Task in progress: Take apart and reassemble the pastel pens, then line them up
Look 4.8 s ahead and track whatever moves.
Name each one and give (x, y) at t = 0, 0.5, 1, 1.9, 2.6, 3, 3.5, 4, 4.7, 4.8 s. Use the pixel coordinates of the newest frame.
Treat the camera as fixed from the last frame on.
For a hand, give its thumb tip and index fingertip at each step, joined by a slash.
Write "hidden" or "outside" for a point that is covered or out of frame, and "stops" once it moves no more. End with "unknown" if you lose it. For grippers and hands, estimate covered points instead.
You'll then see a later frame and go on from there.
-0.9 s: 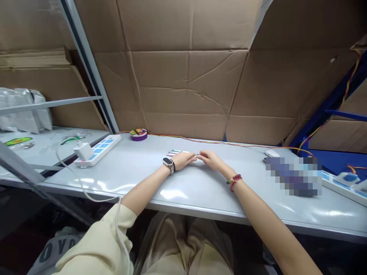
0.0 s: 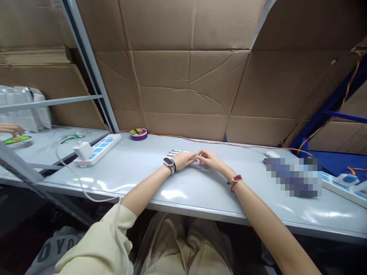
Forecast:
right hand: (198, 156)/(201, 161) (198, 157)/(204, 165) (198, 157)/(201, 163) (199, 153)/(206, 164) (200, 152)/(207, 163) (198, 155)/(202, 162) (198, 155)/(196, 157) (199, 158)/(196, 156) (197, 158)/(193, 154) (198, 157)/(193, 154)

